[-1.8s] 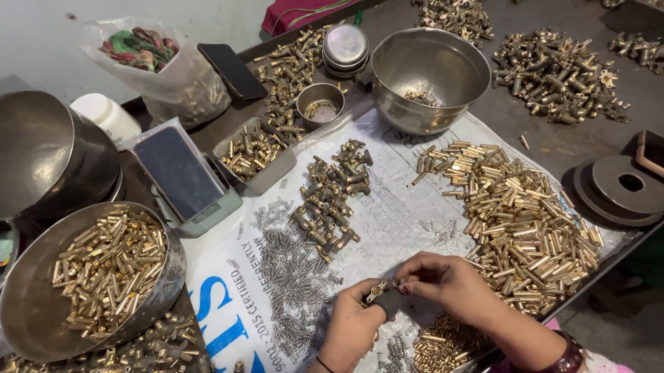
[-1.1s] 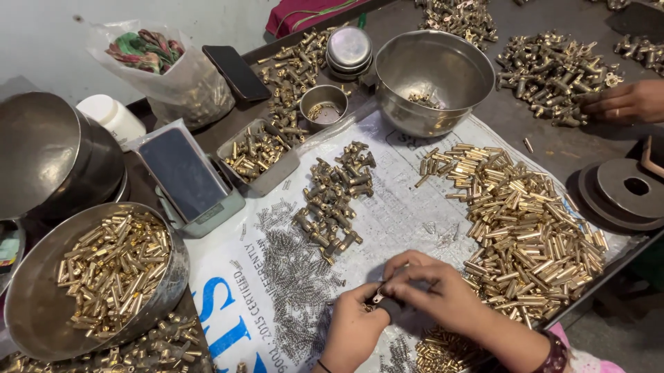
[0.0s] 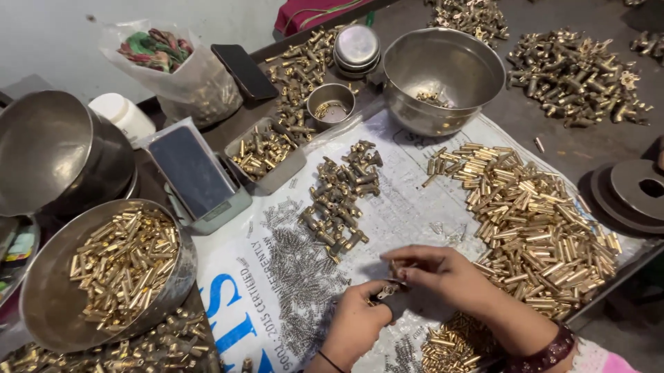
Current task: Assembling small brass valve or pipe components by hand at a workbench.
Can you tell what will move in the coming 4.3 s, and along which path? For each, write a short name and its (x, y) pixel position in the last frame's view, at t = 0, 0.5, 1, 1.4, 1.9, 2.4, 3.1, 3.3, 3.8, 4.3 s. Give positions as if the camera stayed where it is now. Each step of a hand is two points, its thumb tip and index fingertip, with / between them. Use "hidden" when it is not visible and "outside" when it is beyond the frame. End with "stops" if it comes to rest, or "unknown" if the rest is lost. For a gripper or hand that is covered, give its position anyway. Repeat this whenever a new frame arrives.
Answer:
brass valve body: (385, 293) (387, 301) (369, 335) (423, 349) (367, 293) (370, 285) (373, 295) (380, 302) (328, 316) hidden
heap of tiny brass pins: (456, 345) (456, 345) (453, 337) (456, 330) (436, 294) (431, 310) stops
left hand: (393, 307)/(403, 291) (399, 313)/(404, 299) (376, 305)/(390, 331) (421, 324)/(419, 340) (358, 258)/(377, 276) (362, 248)/(381, 261) (368, 266)/(382, 266) (378, 275)/(392, 273) (325, 290)/(337, 270) outside/(111, 349)
right hand: (406, 273)/(390, 253) (402, 284)/(399, 279) (499, 343)/(482, 335) (461, 338)/(446, 337) (435, 245)/(425, 235) (410, 248)/(410, 238) (391, 281)/(393, 270) (396, 284)/(398, 273) (396, 288)/(396, 280) (393, 276)/(392, 266)

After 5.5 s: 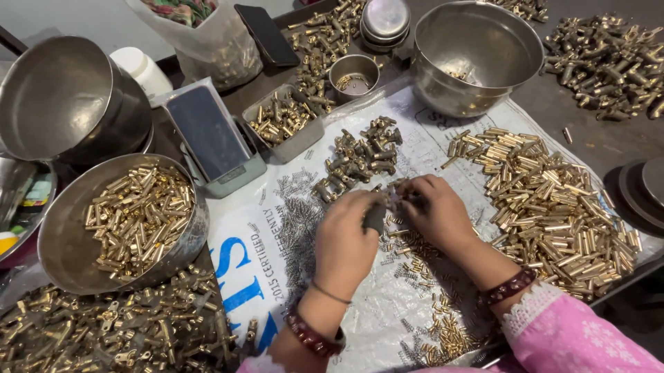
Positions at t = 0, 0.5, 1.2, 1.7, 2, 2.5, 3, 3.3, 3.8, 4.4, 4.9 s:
brass valve body: (380, 199) (390, 250) (387, 220) (397, 230) (398, 236) (391, 236) (396, 230) (398, 231) (391, 231) (383, 229) (382, 232)
left hand: (374, 212)/(377, 197) (391, 269)/(404, 237) (385, 242)/(390, 223) (412, 240)/(416, 227) (416, 243)/(415, 233) (406, 244)/(412, 231) (402, 245)/(407, 221) (407, 244)/(413, 222) (403, 245)/(411, 224) (390, 247)/(408, 225) (394, 247)/(410, 226)
right hand: (405, 206)/(406, 190) (423, 231)/(417, 215) (442, 226)/(437, 207) (447, 229)/(438, 215) (447, 257)/(441, 232) (452, 259)/(444, 242) (457, 272)/(449, 256) (428, 250)/(422, 236) (449, 272)/(442, 260) (412, 273)/(406, 259) outside/(462, 367)

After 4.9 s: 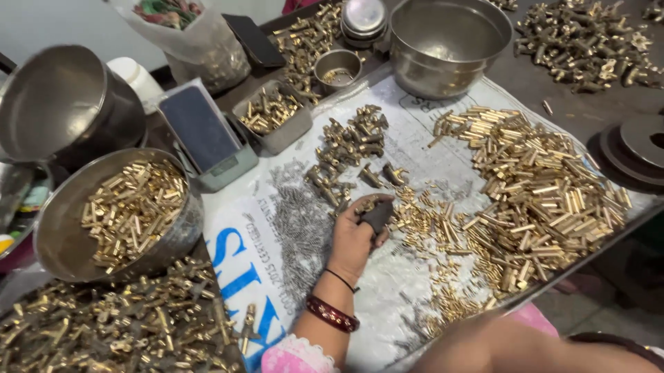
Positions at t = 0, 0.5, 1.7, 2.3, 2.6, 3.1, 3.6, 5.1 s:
brass valve body: (365, 207) (374, 207) (394, 221) (374, 211) (381, 216) (393, 224) (387, 231) (385, 242)
left hand: (378, 222)/(391, 199) (378, 226)/(392, 201) (396, 240)/(402, 214) (381, 231)/(394, 207) (388, 234)/(395, 210) (399, 241)/(403, 219) (396, 232)/(400, 241) (376, 218)/(383, 232)
right hand: (445, 309)/(437, 301) outside (413, 221)/(405, 205) (419, 202)/(408, 185) (411, 210)/(405, 193) (410, 213)/(407, 207) (399, 226)/(395, 217) (393, 232)/(396, 220)

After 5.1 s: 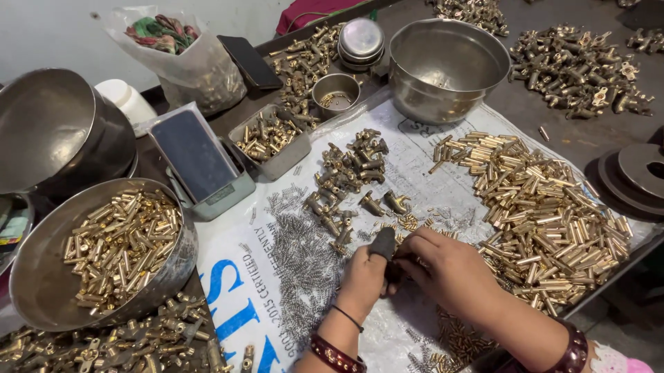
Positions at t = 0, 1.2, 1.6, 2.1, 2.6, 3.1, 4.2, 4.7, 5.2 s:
brass valve body: (392, 274) (361, 254) (370, 252) (384, 274) hidden hidden hidden hidden hidden
brass valve body: (395, 202) (395, 202) (399, 199) (405, 196) (379, 252) (384, 262) (392, 252) (392, 251) (397, 261)
left hand: (382, 248)/(390, 263) (415, 280)/(410, 301) (354, 221)/(392, 232) (396, 251)/(398, 226) (402, 256)/(394, 243) (402, 276)/(396, 239) (409, 263)/(411, 252) (407, 264)/(410, 256) (403, 278)/(411, 258)
right hand: (404, 267)/(406, 255) (378, 257)/(364, 244) (402, 217)/(384, 198) (406, 196)/(401, 187) (405, 234)/(396, 221) (395, 260)/(390, 250) (437, 186)/(428, 169) (419, 228)/(410, 225) (412, 245)/(404, 242)

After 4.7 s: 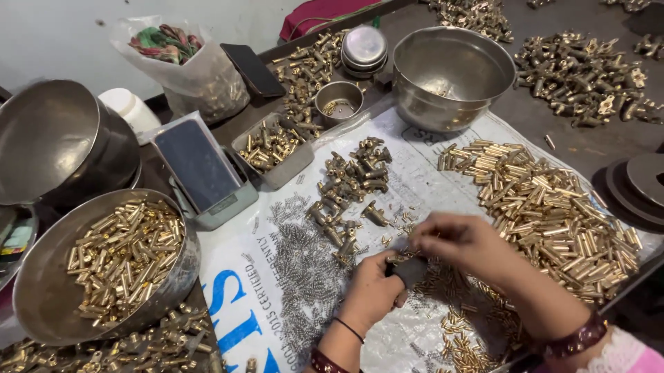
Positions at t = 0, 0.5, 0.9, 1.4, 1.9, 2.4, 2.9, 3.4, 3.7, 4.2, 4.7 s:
brass valve body: (399, 259) (404, 269) (399, 296) (403, 307) (387, 295) (393, 296) (392, 304) (393, 299) (395, 300) (396, 304) (389, 297)
brass valve body: (376, 214) (376, 214) (376, 214) (376, 214) (376, 214) (376, 214) (377, 210) (385, 259) (395, 254) (394, 264) (377, 248)
left hand: (415, 273)/(418, 264) (410, 287)/(419, 267) (410, 273)/(418, 272) (420, 276)/(426, 294) (371, 241)/(396, 259) (382, 253)/(391, 257) (412, 267)/(420, 281) (406, 259)/(412, 254) (408, 269)/(415, 257) (408, 271)/(414, 258) (385, 260)/(397, 238)
right hand: (428, 237)/(419, 233) (420, 254)/(412, 251) (416, 273)/(407, 264) (395, 239)/(396, 231) (407, 254)/(407, 243) (405, 271)/(407, 259) (383, 218)/(379, 195) (399, 218)/(397, 209) (400, 232)/(399, 222) (416, 252)/(412, 248) (405, 268)/(403, 250)

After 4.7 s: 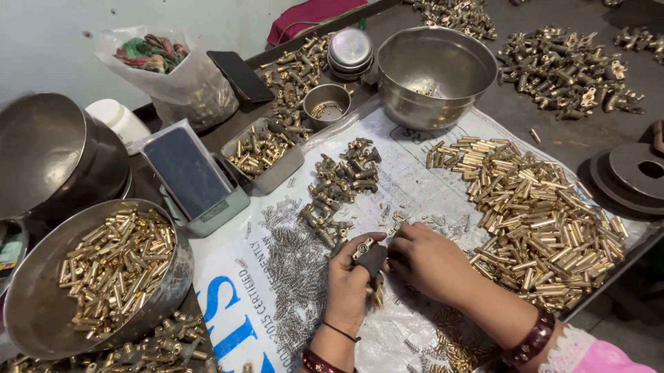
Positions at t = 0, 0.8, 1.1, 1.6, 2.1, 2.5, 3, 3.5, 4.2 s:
brass valve body: (377, 297) (392, 325) (392, 325) (392, 325) (392, 325) (392, 325) (383, 313) (395, 301) hidden
brass valve body: (363, 249) (388, 267) (390, 278) (373, 271) (369, 273) (374, 278) (367, 273) (392, 283) hidden
left hand: (372, 261)/(383, 238) (403, 281)/(404, 266) (389, 273)/(399, 272) (360, 244)/(386, 265) (354, 239)/(377, 261) (365, 247)/(375, 260) (361, 252)/(374, 247) (377, 256)/(405, 251) (160, 336)/(148, 307)
right hand: (392, 267)/(390, 250) (401, 251)/(397, 243) (401, 265)/(393, 251) (377, 243)/(374, 232) (393, 266)/(383, 249) (389, 271)/(388, 257) (391, 326)/(393, 301) (431, 274)/(429, 255) (417, 264)/(410, 252)

